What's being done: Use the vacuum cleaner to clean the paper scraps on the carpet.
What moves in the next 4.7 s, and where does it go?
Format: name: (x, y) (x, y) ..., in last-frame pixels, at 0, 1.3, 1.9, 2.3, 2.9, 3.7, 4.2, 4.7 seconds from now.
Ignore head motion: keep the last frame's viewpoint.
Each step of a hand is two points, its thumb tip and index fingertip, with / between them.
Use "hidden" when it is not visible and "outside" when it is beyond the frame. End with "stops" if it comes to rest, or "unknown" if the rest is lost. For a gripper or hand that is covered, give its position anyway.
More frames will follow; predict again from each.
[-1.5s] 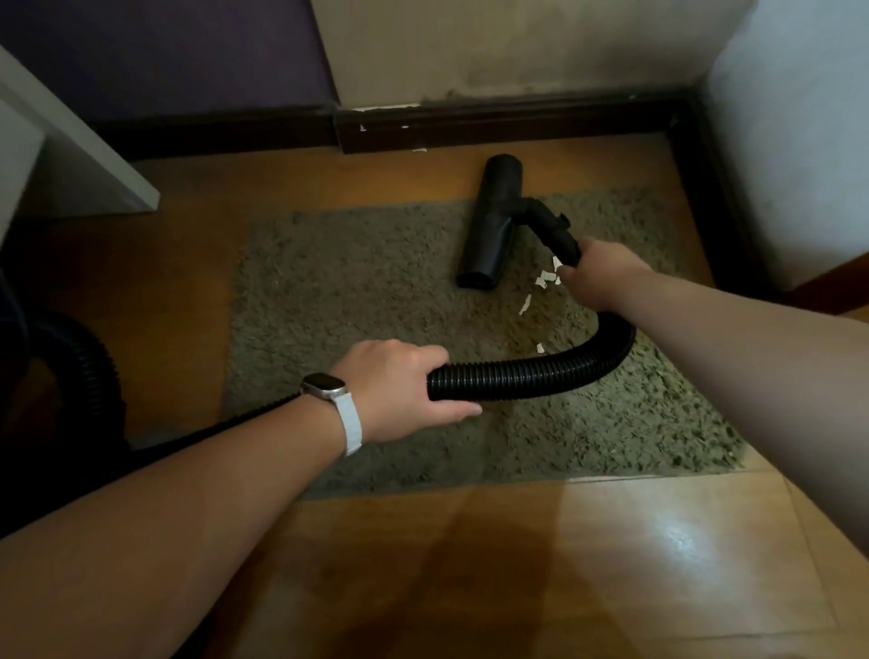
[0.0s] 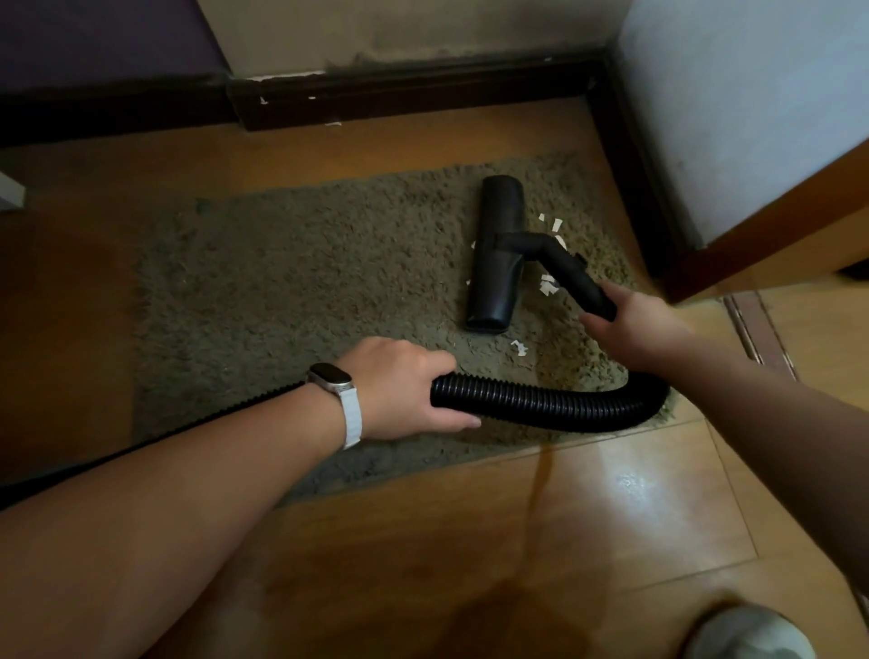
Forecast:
black vacuum hose with floor nozzle: (570, 410) (570, 420) (557, 432) (586, 468) (561, 397) (584, 459) (562, 406) (587, 406)
left hand: (478, 418)/(439, 387) (479, 422)/(444, 389) (464, 437)/(426, 406) (494, 455)/(458, 420) (477, 413)/(437, 382) (494, 443)/(461, 407) (484, 417)/(445, 387) (501, 412)/(458, 383)
right hand: (581, 313)/(586, 301) (602, 319)/(614, 316) (564, 326)/(568, 309) (620, 363)/(631, 358) (596, 285)/(609, 281) (634, 361)/(643, 355) (588, 294)/(593, 281) (624, 310)/(635, 310)

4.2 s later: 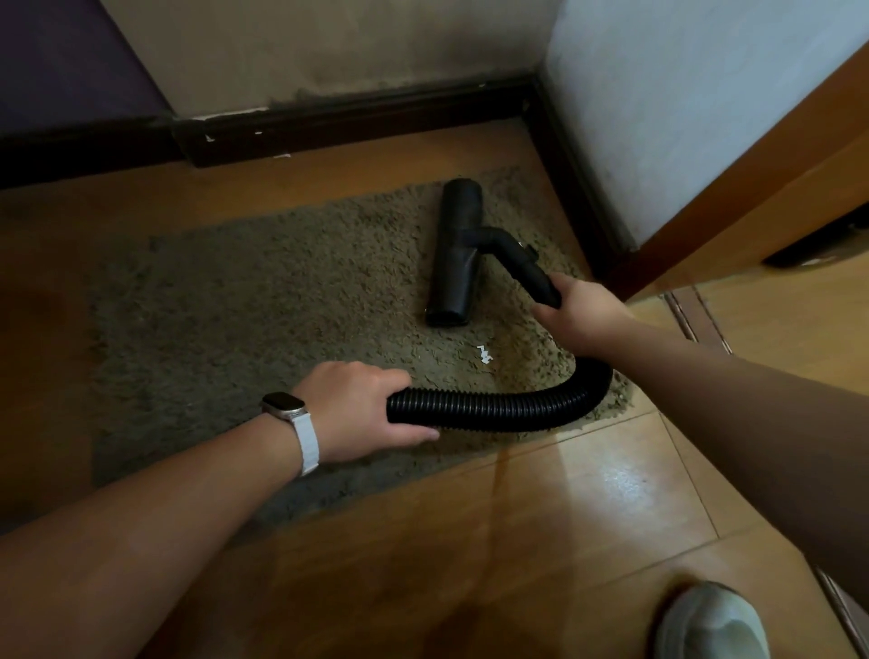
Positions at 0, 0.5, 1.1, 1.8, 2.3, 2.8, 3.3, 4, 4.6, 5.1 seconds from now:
black vacuum hose with floor nozzle: (516, 412) (540, 411) (526, 425) (543, 417) (529, 441) (541, 439) (569, 479) (619, 529) (576, 522) (561, 547)
left hand: (438, 430)/(401, 404) (454, 424)/(413, 400) (443, 437)/(410, 407) (457, 435)/(421, 404) (442, 453)/(411, 417) (451, 457)/(417, 426) (477, 488)/(439, 452) (532, 515)/(495, 476) (496, 510)/(464, 471) (479, 524)/(448, 480)
right hand: (533, 302)/(538, 289) (569, 314)/(580, 314) (551, 316)/(560, 309) (566, 319)/(577, 316) (525, 335)/(525, 322) (540, 343)/(539, 333) (559, 371)/(551, 350) (626, 429)/(628, 411) (590, 421)/(594, 405) (585, 439)/(594, 427)

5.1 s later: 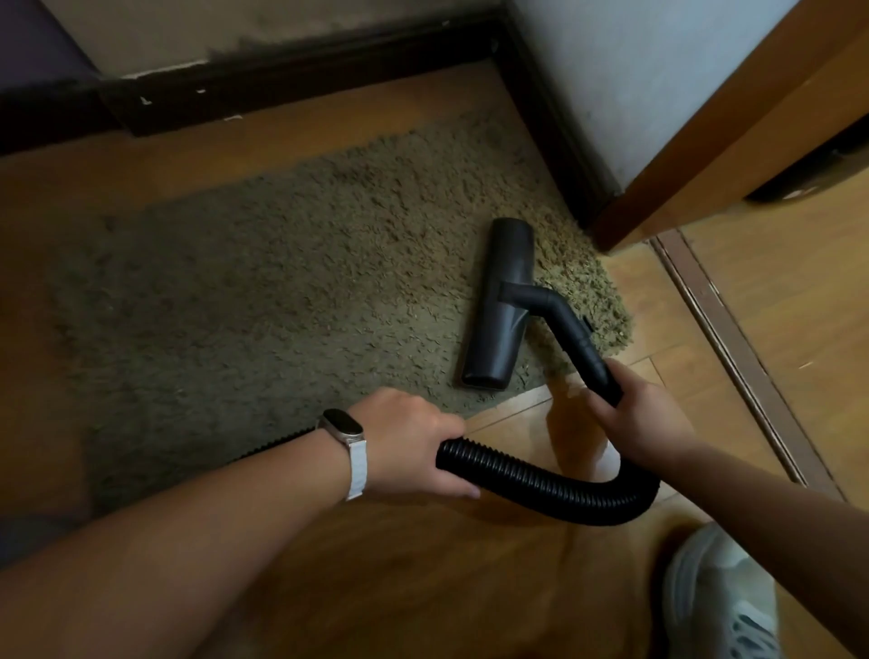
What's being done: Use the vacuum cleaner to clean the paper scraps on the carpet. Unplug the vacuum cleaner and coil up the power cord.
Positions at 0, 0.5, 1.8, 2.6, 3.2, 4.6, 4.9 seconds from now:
black vacuum hose with floor nozzle: (563, 499) (479, 472) (328, 569) outside stops
left hand: (482, 485)/(445, 445) (390, 501)/(354, 464) (137, 516)/(94, 548) outside outside unknown
right hand: (581, 391)/(588, 379) (458, 359)/(455, 342) (288, 424)/(293, 382) outside outside unknown

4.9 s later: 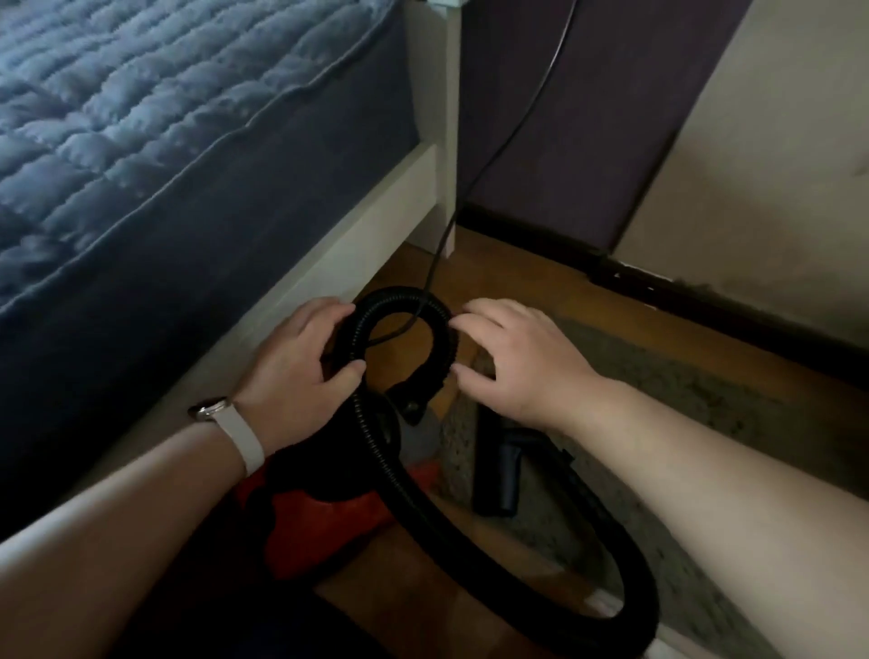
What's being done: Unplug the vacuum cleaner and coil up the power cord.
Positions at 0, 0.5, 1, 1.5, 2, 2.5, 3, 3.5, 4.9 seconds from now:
black power cord with plug: (475, 183) (475, 183) (475, 183) (475, 183) outside outside outside (576, 14) (314, 449)
left hand: (364, 359)/(354, 306) outside outside outside outside outside outside outside (299, 448)/(280, 400)
right hand: (454, 366)/(452, 323) outside outside outside outside outside outside outside (362, 472)/(370, 468)

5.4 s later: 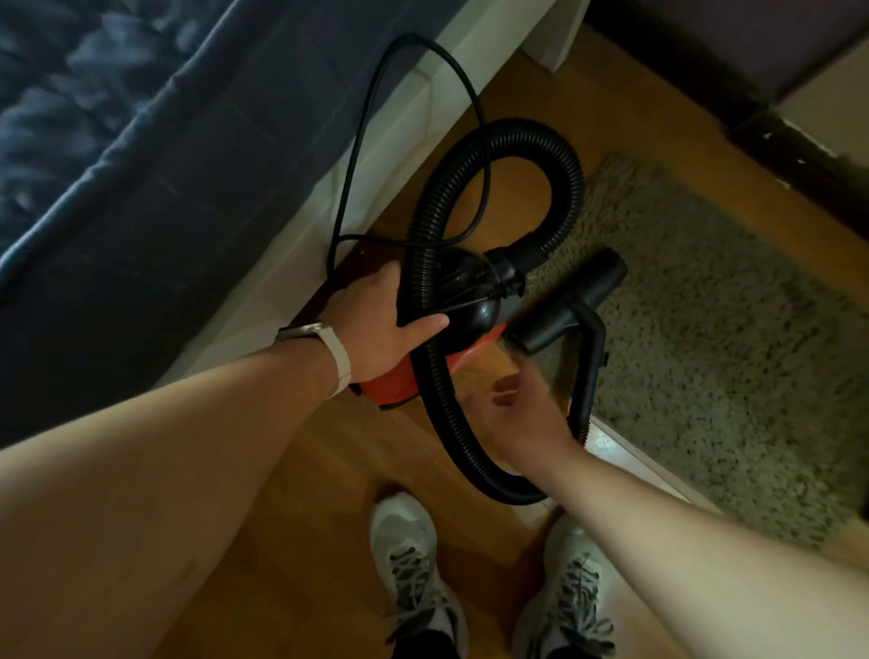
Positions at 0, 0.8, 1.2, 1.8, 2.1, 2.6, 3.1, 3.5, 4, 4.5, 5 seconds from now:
red and black vacuum cleaner: (428, 315) (425, 322) (426, 320) (430, 331) (439, 356) hidden hidden hidden hidden hidden hidden
black vacuum hose with floor nozzle: (437, 387) (549, 289) (577, 263) (599, 257) (691, 186) hidden hidden hidden hidden hidden hidden
black power cord with plug: (360, 136) (360, 136) (438, 52) (449, 15) outside hidden hidden hidden hidden hidden hidden
left hand: (446, 317)/(417, 284) (440, 310)/(416, 276) (453, 308)/(436, 292) (494, 289)/(449, 280) (545, 230)/(464, 246) unknown
right hand: (457, 385)/(505, 347) (546, 324)/(559, 310) (577, 300)/(594, 291) (601, 299)/(618, 299) (725, 263)/(707, 221) unknown

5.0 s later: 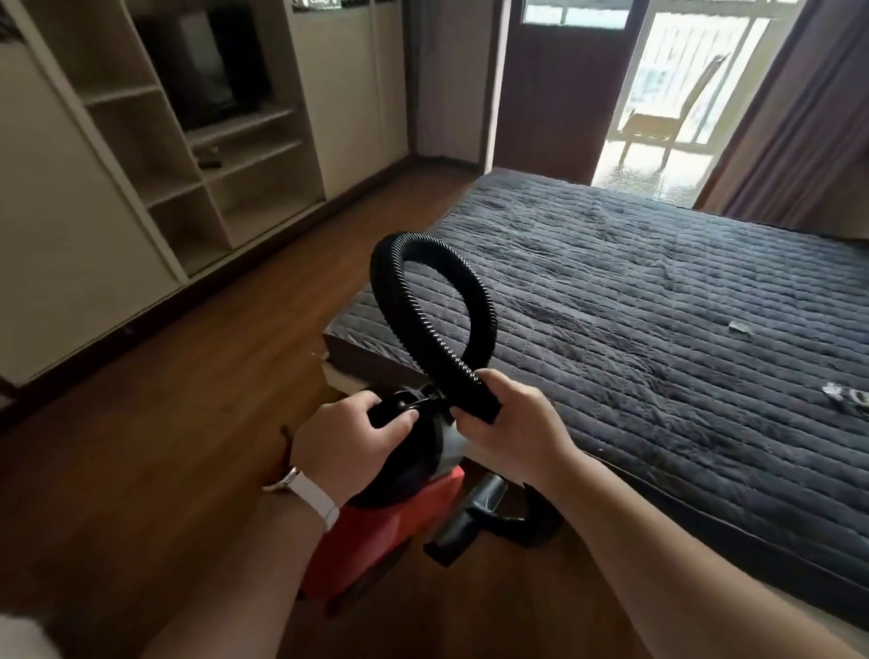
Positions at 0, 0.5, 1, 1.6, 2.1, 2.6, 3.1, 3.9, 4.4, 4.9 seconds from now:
red and black vacuum cleaner: (383, 489) (304, 423) (294, 293) (194, 251) (129, 207) (167, 166) (200, 134) (238, 105) (284, 98) (317, 83)
black vacuum hose with floor nozzle: (448, 372) (328, 317) (303, 220) (212, 197) (169, 163) (194, 132) (225, 107) (271, 84) (316, 81) (345, 69)
black power cord with plug: (287, 442) hidden hidden hidden (63, 191) hidden hidden hidden hidden hidden
left hand: (416, 409)/(385, 426) (304, 346)/(282, 375) (281, 244)/(267, 268) (191, 212)/(182, 229) (138, 174)/(126, 181) (174, 144)/(162, 149) (207, 111)/(199, 119) (251, 86)/(251, 92) (297, 83)/(296, 89) (328, 69)/(325, 75)
right hand: (453, 411)/(465, 391) (335, 345)/(344, 329) (313, 237)/(320, 231) (225, 211)/(227, 203) (176, 177)/(178, 170) (200, 145)/(204, 141) (228, 117)/(232, 113) (267, 92)/(273, 90) (313, 91)/(317, 86) (343, 76)/(346, 73)

